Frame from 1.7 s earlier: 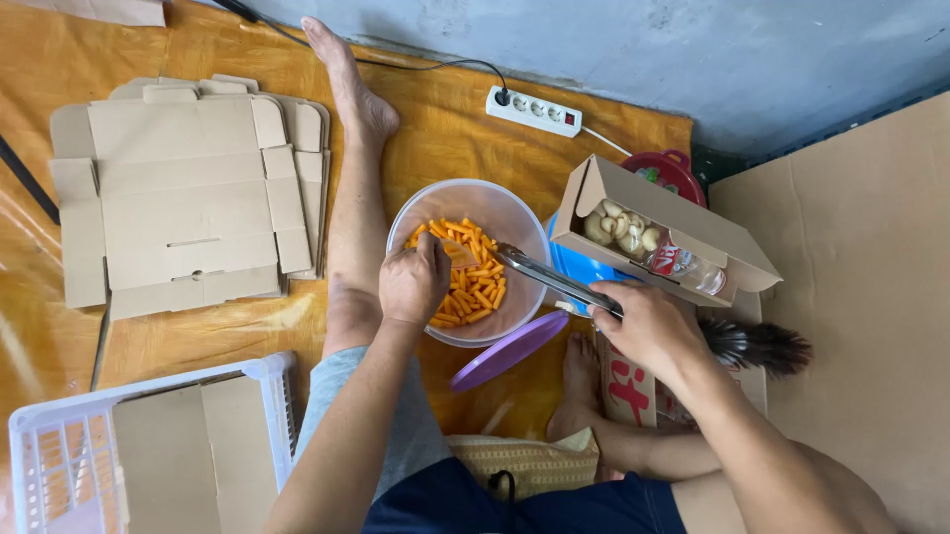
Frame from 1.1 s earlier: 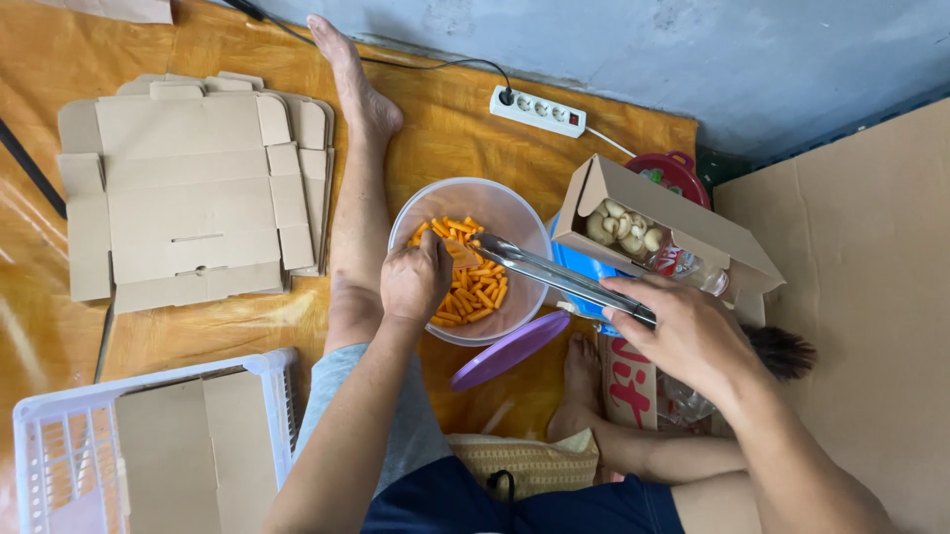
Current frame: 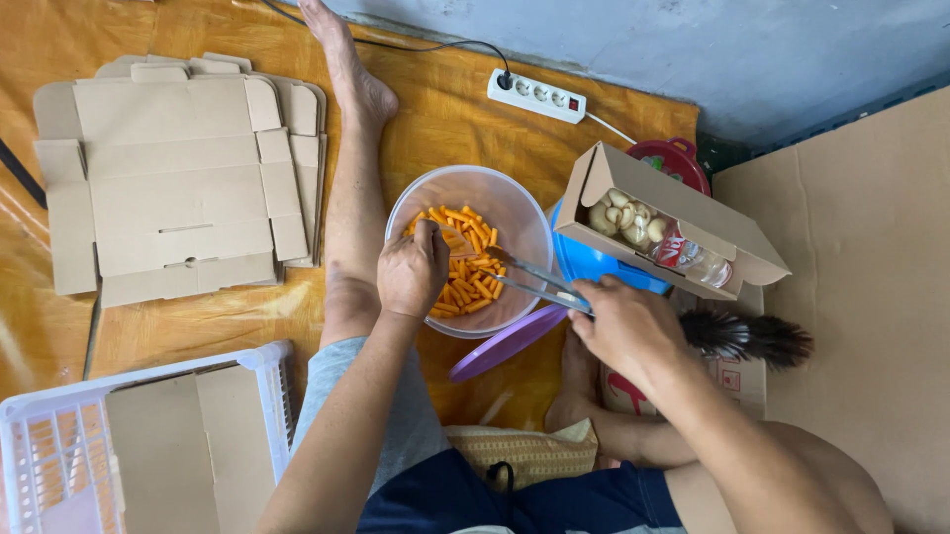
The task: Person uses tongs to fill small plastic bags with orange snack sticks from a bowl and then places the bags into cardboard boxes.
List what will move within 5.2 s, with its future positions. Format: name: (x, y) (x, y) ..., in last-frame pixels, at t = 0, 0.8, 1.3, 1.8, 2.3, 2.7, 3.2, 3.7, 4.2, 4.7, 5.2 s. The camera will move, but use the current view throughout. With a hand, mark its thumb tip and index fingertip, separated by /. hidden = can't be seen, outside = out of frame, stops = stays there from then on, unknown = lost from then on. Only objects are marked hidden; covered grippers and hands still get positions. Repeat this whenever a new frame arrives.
metal tongs: (545, 285) (497, 278) (527, 274) (564, 267) (549, 280) (549, 282) (557, 282) (562, 277) (552, 278) (517, 268) (522, 263)
right hand: (573, 313)/(573, 283) (519, 294)/(524, 278) (562, 298)/(566, 278) (612, 311)/(606, 274) (615, 318)/(600, 280) (608, 318)/(594, 280) (620, 319)/(604, 280) (614, 316)/(605, 274) (604, 314)/(597, 273) (555, 303)/(556, 269) (554, 298)/(560, 261)

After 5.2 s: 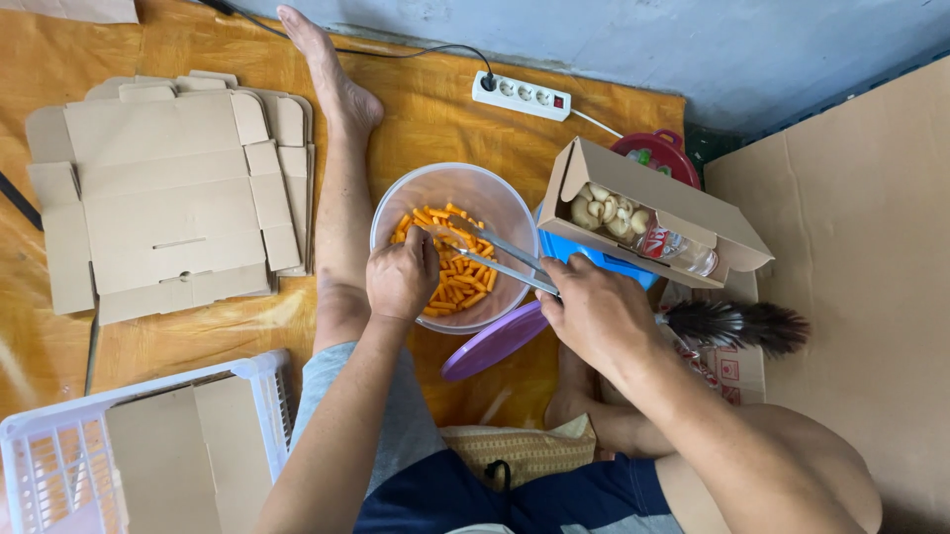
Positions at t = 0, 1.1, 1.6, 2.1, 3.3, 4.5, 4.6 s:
metal tongs: (508, 261) (518, 273) (508, 291) (481, 283) (551, 263) (529, 277) (529, 273)
left hand: (284, 15)/(277, 15) (425, 246)/(419, 251) stops
right hand: (540, 294)/(545, 257) (565, 304)/(559, 274) (538, 317)/(541, 291) (503, 299)/(509, 279) (614, 304)/(609, 272) (591, 307)/(578, 272) (592, 303)/(580, 270)

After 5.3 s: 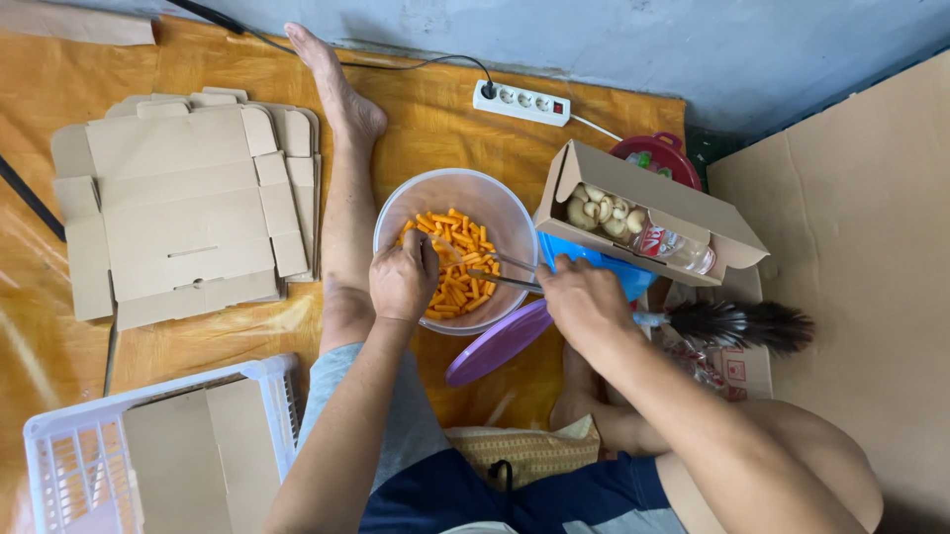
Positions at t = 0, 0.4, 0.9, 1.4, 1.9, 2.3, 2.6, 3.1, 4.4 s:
metal tongs: (509, 273) (493, 262) (491, 270) (531, 271) (504, 269) (519, 259) (529, 262) (490, 267) (523, 281)
right hand: (556, 293)/(547, 277) (529, 272)/(520, 276) (536, 278)/(530, 283) (576, 289)/(573, 267) (558, 304)/(560, 280) (570, 296)/(572, 261) (570, 294)/(577, 266) (526, 275)/(520, 272) (583, 320)/(576, 289)

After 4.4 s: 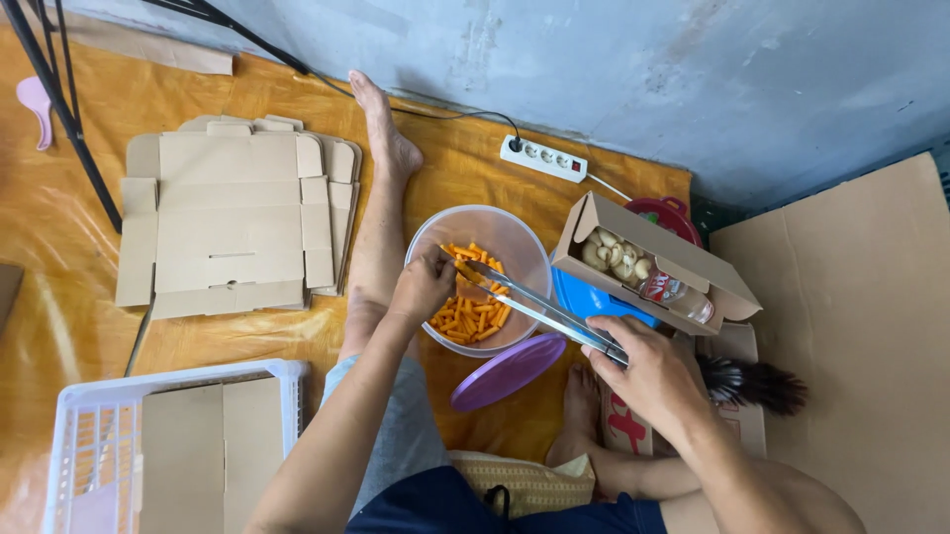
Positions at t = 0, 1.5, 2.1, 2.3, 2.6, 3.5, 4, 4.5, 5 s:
metal tongs: (540, 307) (569, 293) (556, 288) (570, 291) (573, 289) (572, 181) (584, 184) (558, 192) (566, 194)
small clear plastic bag: (466, 271) (473, 255) (478, 258) (474, 258) (474, 255) (559, 296) (560, 297) (555, 297) (553, 295)
left hand: (450, 264)/(450, 266) (459, 242)/(456, 243) (464, 242)/(464, 243) (458, 240)/(458, 243) (456, 238)/(457, 242) (566, 332)/(565, 251) (569, 328)/(571, 266) (564, 327)/(568, 277) (560, 322)/(563, 273)
right hand: (592, 347)/(588, 319) (619, 336)/(612, 299) (606, 333)/(599, 295) (623, 335)/(616, 295) (625, 334)/(622, 295) (594, 286)/(589, 287) (599, 273)/(602, 288) (587, 280)/(587, 280) (595, 278)/(595, 278)

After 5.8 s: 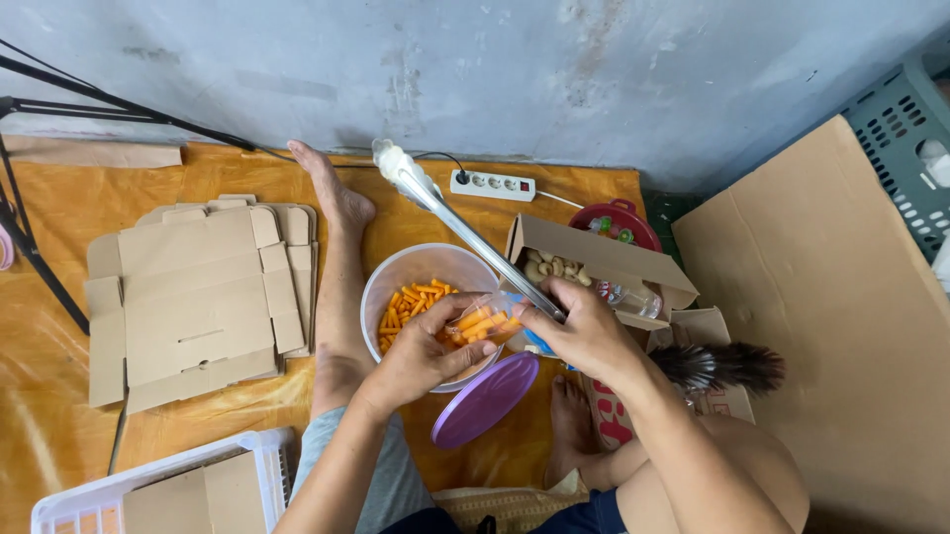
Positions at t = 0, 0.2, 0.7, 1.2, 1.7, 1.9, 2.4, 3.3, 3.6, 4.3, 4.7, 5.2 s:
metal tongs: (466, 231) (476, 209) (482, 206) (446, 225) (432, 246) (434, 251) (453, 233) (409, 256) (419, 244) (474, 332) (456, 322) (473, 319)
small clear plastic bag: (484, 322) (478, 319) (474, 317) (476, 321) (472, 322) (475, 321) (471, 313) (441, 314) (441, 303) (406, 301) stops
left hand: (494, 347)/(491, 293) (490, 341)/(487, 293) (491, 338)/(488, 292) (498, 344)/(494, 293) (495, 342)/(491, 296) (495, 339)/(490, 294) (485, 334)/(481, 290) (453, 295)/(442, 301) (427, 300)/(432, 297) (383, 298)/(382, 297) stops
right hand: (516, 307)/(521, 309) (521, 310)/(528, 300) (530, 300)/(538, 295) (501, 297)/(503, 313) (489, 321)/(490, 305) (499, 318)/(495, 297) (505, 316)/(509, 303) (457, 326)/(464, 322) (452, 318)/(458, 314) (491, 354)/(506, 341) (480, 340)/(491, 330) (503, 337)/(508, 324)

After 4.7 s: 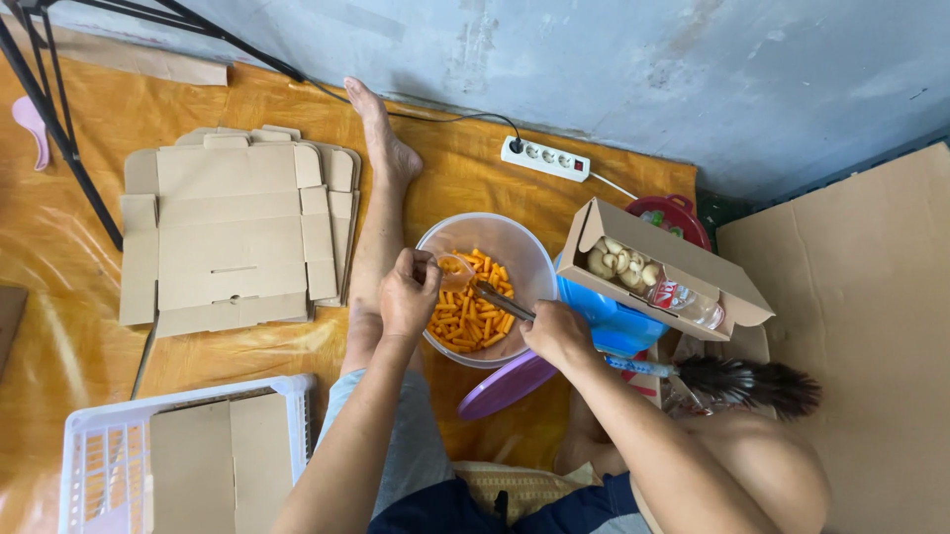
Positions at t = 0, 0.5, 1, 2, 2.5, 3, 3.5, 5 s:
metal tongs: (502, 301) (521, 300) (543, 300) (549, 293) (544, 309) (550, 309) (549, 315) (562, 310)
left hand: (431, 262)/(430, 260) (425, 258)/(428, 257) (432, 260)/(433, 257) (443, 261)/(444, 257) (440, 257)/(443, 253) (442, 260)/(443, 257) (450, 260)/(449, 265) (427, 249)/(429, 249)
right hand: (525, 324)/(534, 314) (551, 325)/(555, 312) (595, 350)/(590, 320) (596, 349)/(596, 311) (606, 356)/(592, 317) (604, 356)/(601, 322) (598, 356)/(595, 329) (599, 353)/(604, 320)

